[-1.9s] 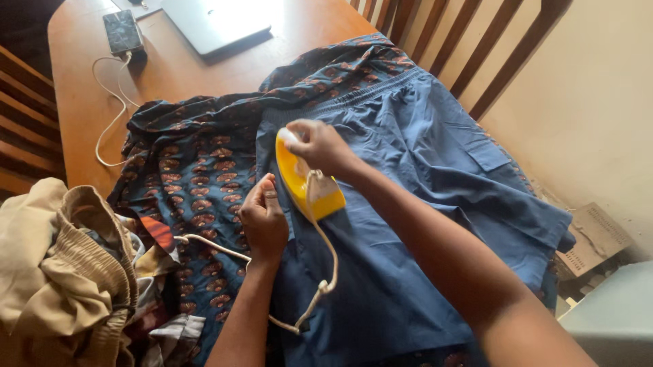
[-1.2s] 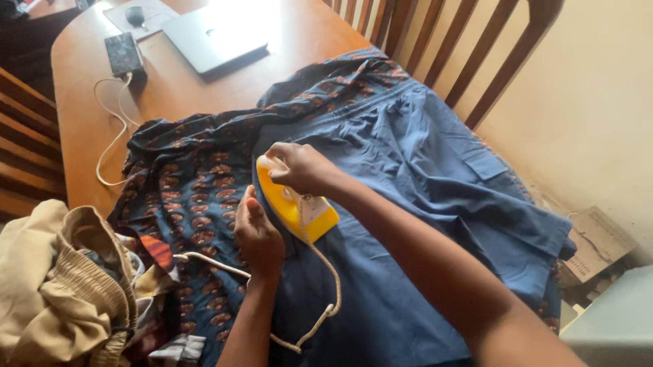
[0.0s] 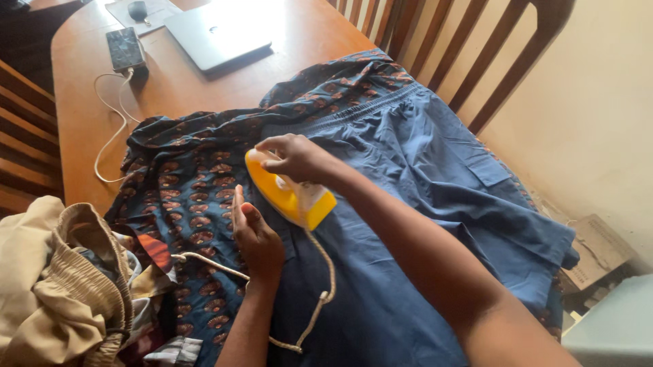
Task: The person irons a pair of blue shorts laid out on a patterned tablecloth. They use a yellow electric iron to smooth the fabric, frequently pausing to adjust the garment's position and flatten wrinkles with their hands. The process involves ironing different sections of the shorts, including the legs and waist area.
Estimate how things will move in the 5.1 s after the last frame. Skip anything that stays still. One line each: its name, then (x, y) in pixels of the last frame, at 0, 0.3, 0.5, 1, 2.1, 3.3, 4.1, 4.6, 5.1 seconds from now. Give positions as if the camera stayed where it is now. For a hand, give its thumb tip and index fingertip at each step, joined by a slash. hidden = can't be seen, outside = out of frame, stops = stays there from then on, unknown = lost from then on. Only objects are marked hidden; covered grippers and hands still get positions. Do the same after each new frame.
yellow electric iron: (291, 191) (300, 193) (312, 195) (331, 184) (356, 193) (368, 189) (367, 194) stops
left hand: (248, 205)/(239, 187) (254, 208)/(243, 187) (287, 213)/(267, 183) (305, 211)/(279, 188) (308, 214)/(283, 191) (312, 217)/(283, 193) (310, 215)/(282, 192) (310, 219)/(285, 192) (318, 225)/(304, 199)
right hand: (264, 169)/(255, 151) (275, 172)/(267, 151) (290, 173)/(279, 151) (314, 159)/(310, 139) (339, 165)/(334, 146) (350, 160)/(351, 141) (349, 163)/(346, 148) (354, 168)/(352, 150) (357, 166)/(357, 151)

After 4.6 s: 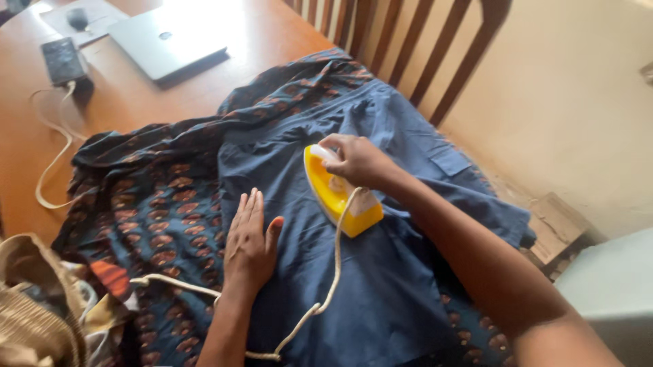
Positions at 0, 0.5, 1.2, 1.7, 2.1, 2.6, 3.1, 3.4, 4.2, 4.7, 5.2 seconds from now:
yellow electric iron: (342, 193) (344, 188) (353, 200) (341, 196) (321, 157) (298, 161) (297, 179) (279, 172) (308, 208) (307, 211) (306, 222)
left hand: (282, 218)/(256, 192) (292, 224)/(276, 198) (293, 222)/(279, 200) (293, 221)/(274, 194) (294, 218)/(272, 193) (289, 215)/(270, 193) (286, 211)/(267, 191) (275, 207)/(257, 189) (266, 207)/(244, 186) (263, 206)/(244, 186) (257, 214)/(238, 187)
right hand: (325, 163)/(322, 145) (328, 161)/(327, 145) (335, 170)/(335, 153) (323, 167)/(318, 147) (305, 123)/(304, 106) (278, 132)/(276, 116) (276, 156)/(267, 139) (258, 149)/(245, 130) (286, 184)/(276, 165) (284, 184)/(279, 165) (290, 206)/(289, 172)

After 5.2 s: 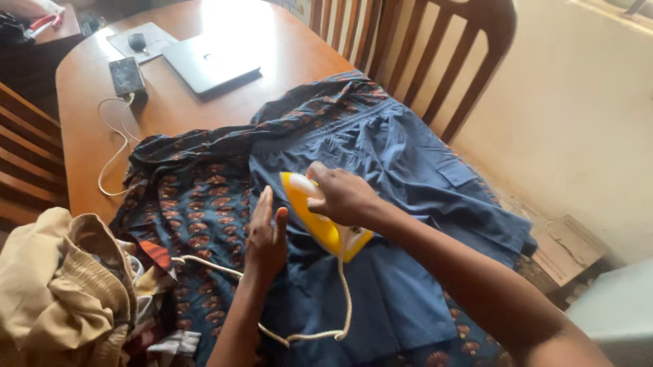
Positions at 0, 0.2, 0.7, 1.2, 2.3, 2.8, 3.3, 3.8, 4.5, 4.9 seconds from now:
yellow electric iron: (324, 216) (313, 230) (270, 268) (219, 270) (174, 322) (168, 332) (173, 324) stops
left hand: (282, 208)/(266, 187) (272, 232)/(253, 198) (273, 354)/(246, 292) outside/(215, 322) outside/(165, 365) outside outside (410, 300)/(387, 253) (457, 182)/(455, 149) (422, 167)/(428, 143)
right hand: (311, 204)/(311, 176) (308, 220)/(312, 197) (281, 281)/(293, 259) (227, 302)/(245, 278) outside/(203, 337) outside/(190, 341) (263, 363)/(267, 326) (414, 280)/(421, 237) (489, 216)/(499, 190) (489, 205)/(493, 181)

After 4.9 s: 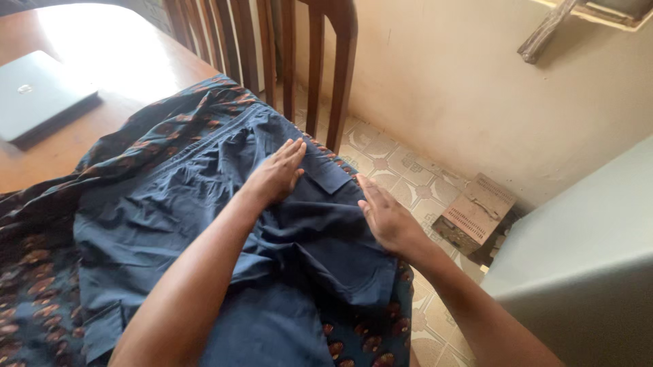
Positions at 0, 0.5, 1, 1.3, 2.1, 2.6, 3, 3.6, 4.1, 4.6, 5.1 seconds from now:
blue cargo shorts: (240, 245) (256, 233) (264, 229) (263, 234) (204, 294) (198, 304) (198, 303) (197, 305) (193, 303) (181, 321) (181, 321)
left hand: (300, 171)/(301, 143) (290, 142)/(306, 140) (274, 112)/(279, 116) (255, 105)/(258, 105) (166, 132)/(176, 125) (135, 178)/(136, 156) (81, 204)/(96, 178) (70, 220)/(85, 197) (73, 228)/(84, 192) (148, 221)/(128, 192) (162, 291)/(110, 274)
right hand: (361, 203)/(362, 175) (353, 196)/(359, 175) (384, 220)/(374, 195) (416, 239)/(395, 221) (317, 349)/(284, 313) outside/(239, 363) outside outside outside (197, 356)/(175, 334) (206, 305)/(212, 253)

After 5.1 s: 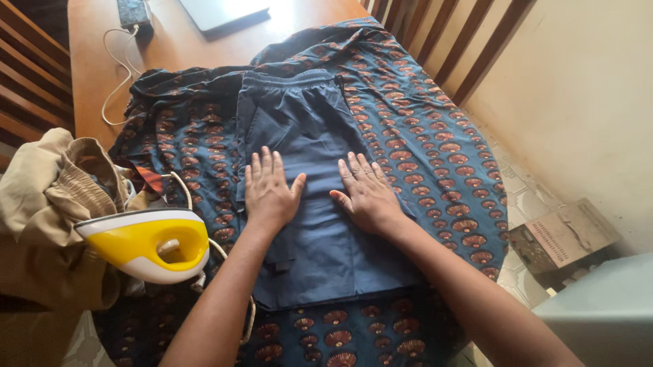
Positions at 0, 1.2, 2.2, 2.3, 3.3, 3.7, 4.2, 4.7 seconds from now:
blue cargo shorts: (318, 194) (326, 191) (325, 180) (325, 180) (326, 183) (337, 194) stops
left hand: (304, 174)/(272, 151) (266, 99)/(248, 98) (314, 188)/(278, 159) (321, 202)/(290, 165) (282, 244)/(260, 235) (307, 280)/(267, 240) (348, 202)/(316, 164) (346, 203)/(322, 170)
right hand: (332, 194)/(344, 161) (323, 89)/(342, 72) (354, 185)/(368, 154) (355, 191)/(367, 160) (383, 249)/(395, 205) (413, 248)/(414, 221) (363, 200)/(375, 166) (350, 212)/(362, 171)

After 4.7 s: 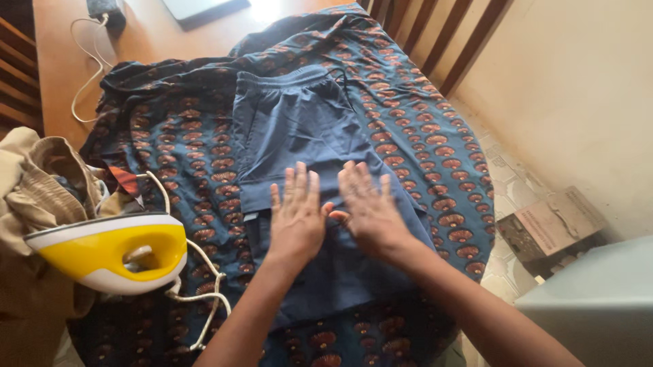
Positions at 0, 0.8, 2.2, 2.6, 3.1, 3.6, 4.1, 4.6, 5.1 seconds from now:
yellow electric iron: (114, 254) (114, 254) (114, 254) (114, 254) (114, 254) (114, 254) (124, 262) (115, 261) (262, 266)
left hand: (330, 206)/(305, 172) (303, 132)/(281, 108) (321, 273)/(272, 235) (319, 292)/(271, 249) (258, 310)/(225, 270) (163, 347)/(119, 320) (134, 342)/(125, 301) (128, 354)/(119, 309) (190, 309)/(187, 262)
right hand: (334, 216)/(347, 173) (315, 136)/(332, 105) (364, 249)/(385, 203) (352, 253)/(374, 206) (260, 299)/(266, 230) (159, 324)/(148, 247) (142, 311)/(150, 276) (140, 303)/(147, 286) (257, 247)/(265, 243)

